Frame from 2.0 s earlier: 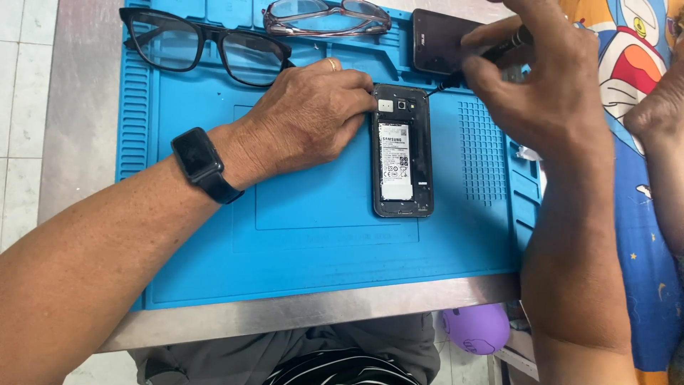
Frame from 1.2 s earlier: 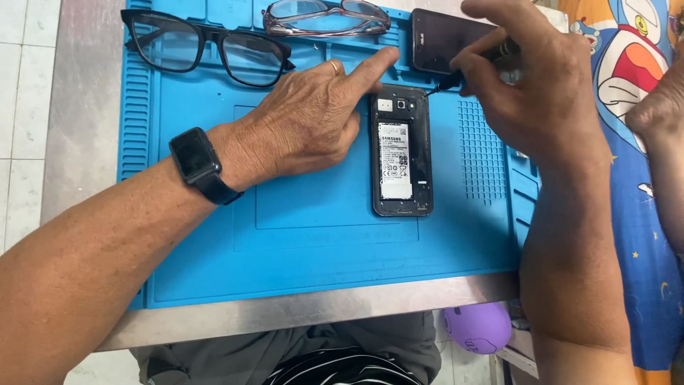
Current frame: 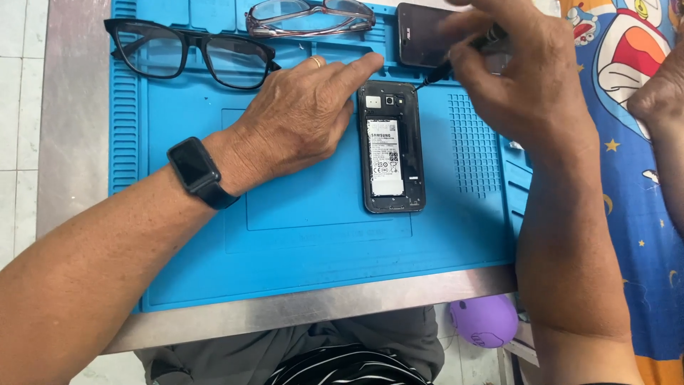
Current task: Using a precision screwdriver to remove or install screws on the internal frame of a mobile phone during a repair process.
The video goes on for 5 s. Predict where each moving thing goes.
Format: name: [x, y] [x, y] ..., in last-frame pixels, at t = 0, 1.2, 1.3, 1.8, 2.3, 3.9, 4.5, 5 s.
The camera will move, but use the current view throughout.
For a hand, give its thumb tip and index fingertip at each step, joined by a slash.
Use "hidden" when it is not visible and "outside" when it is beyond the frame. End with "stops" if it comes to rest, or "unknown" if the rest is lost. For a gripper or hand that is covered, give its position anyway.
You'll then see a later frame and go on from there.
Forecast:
left hand: [337, 96]/[375, 59] [337, 97]/[382, 69] [338, 98]/[382, 69] [337, 96]/[376, 60] [339, 100]/[381, 67] [503, 93]/[519, 83] [359, 83]/[371, 77] unknown
right hand: [462, 45]/[452, 22] [460, 32]/[473, 19] [459, 31]/[482, 29] [452, 44]/[467, 46] [457, 36]/[476, 20] [480, 40]/outside [467, 35]/[466, 1] [468, 49]/[466, 0]

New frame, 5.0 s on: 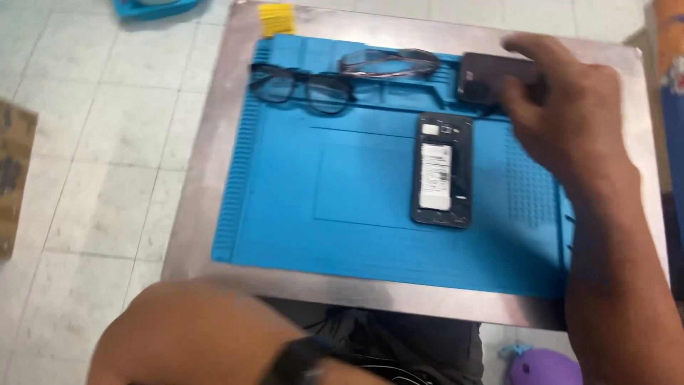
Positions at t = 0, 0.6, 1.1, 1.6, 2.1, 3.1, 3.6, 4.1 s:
right hand: [510, 82]/[507, 42] [510, 96]/[489, 52] [496, 83]/[497, 48] [500, 84]/[510, 33] [496, 83]/[505, 51] [507, 82]/[503, 51] [501, 77]/[511, 57] [501, 92]/[500, 45]

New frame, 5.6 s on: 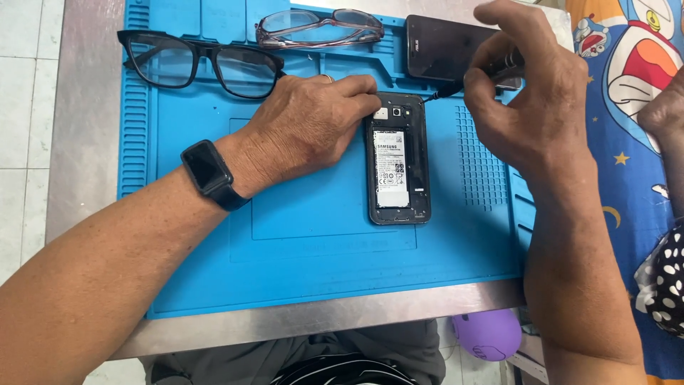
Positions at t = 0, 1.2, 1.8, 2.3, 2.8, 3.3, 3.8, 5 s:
left hand: [360, 112]/[373, 106] [363, 109]/[377, 103] [364, 109]/[376, 104] [360, 109]/[375, 104] [352, 101]/[386, 74] [350, 100]/[385, 72] [352, 101]/[384, 81] [355, 104]/[382, 83]
right hand: [477, 66]/[482, 18] [472, 70]/[474, 15] [468, 69]/[471, 20] [481, 84]/[464, 26] [472, 64]/[476, 20] [469, 68]/[482, 8] [474, 67]/[474, 15] [465, 59]/[473, 26]

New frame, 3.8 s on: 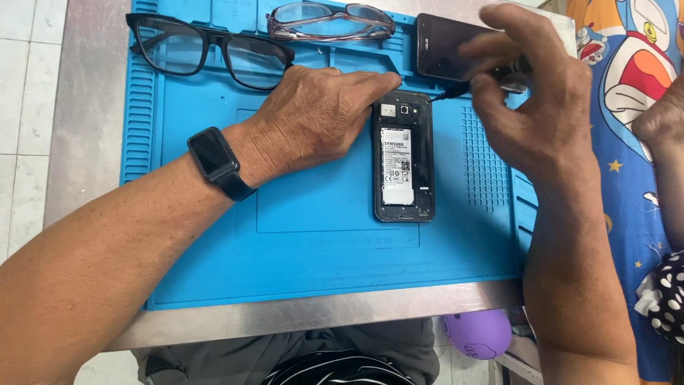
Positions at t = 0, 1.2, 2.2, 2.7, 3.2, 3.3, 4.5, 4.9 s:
black precision screwdriver: [482, 81] [487, 79] [474, 100] [473, 99] [468, 88] [468, 88] [475, 94] [466, 99]
left hand: [361, 97]/[394, 78] [364, 100]/[393, 80] [366, 101]/[391, 79] [370, 102]/[393, 81] [375, 104]/[394, 81] [372, 106]/[393, 81] stops
right hand: [486, 68]/[490, 16] [477, 59]/[488, 27] [486, 79]/[480, 54] [478, 89]/[476, 36] [448, 78]/[480, 22] [448, 80]/[484, 20] [462, 74]/[482, 40] [457, 74]/[471, 41]

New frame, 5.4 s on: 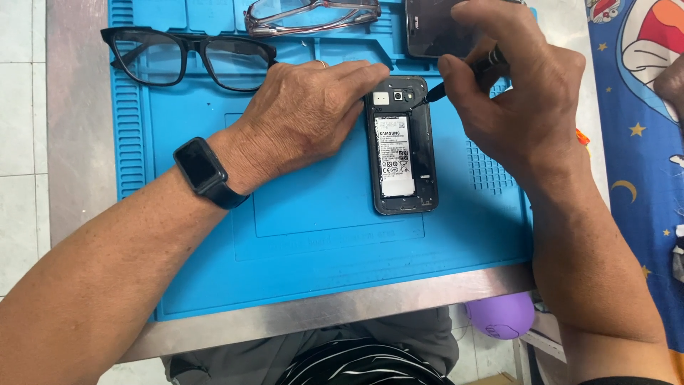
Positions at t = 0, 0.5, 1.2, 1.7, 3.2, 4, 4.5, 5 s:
right hand: [449, 54]/[461, 17] [455, 64]/[458, 20] [455, 72]/[451, 41] [473, 71]/[446, 26] [473, 89]/[434, 44] [457, 65]/[454, 24] [449, 55]/[462, 32] [451, 63]/[448, 34]

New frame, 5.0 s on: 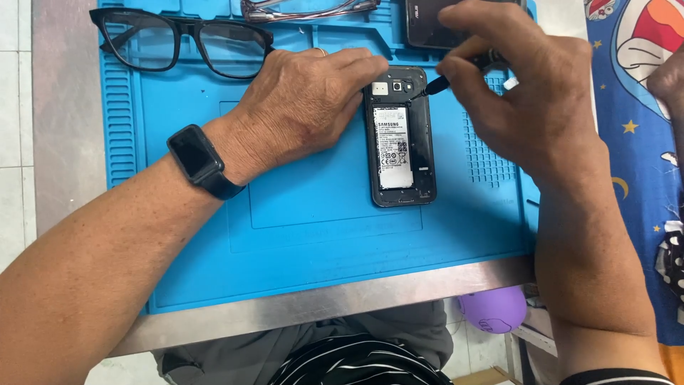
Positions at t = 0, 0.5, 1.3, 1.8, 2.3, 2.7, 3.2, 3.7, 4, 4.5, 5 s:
right hand: [451, 52]/[449, 21] [452, 50]/[461, 21] [455, 59]/[441, 25] [454, 40]/[459, 23] [460, 52]/[451, 21] [457, 49]/[459, 17] [462, 61]/[456, 1] [472, 52]/[456, 18] [465, 69]/[441, 21] [467, 70]/[441, 24] [460, 60]/[447, 23]

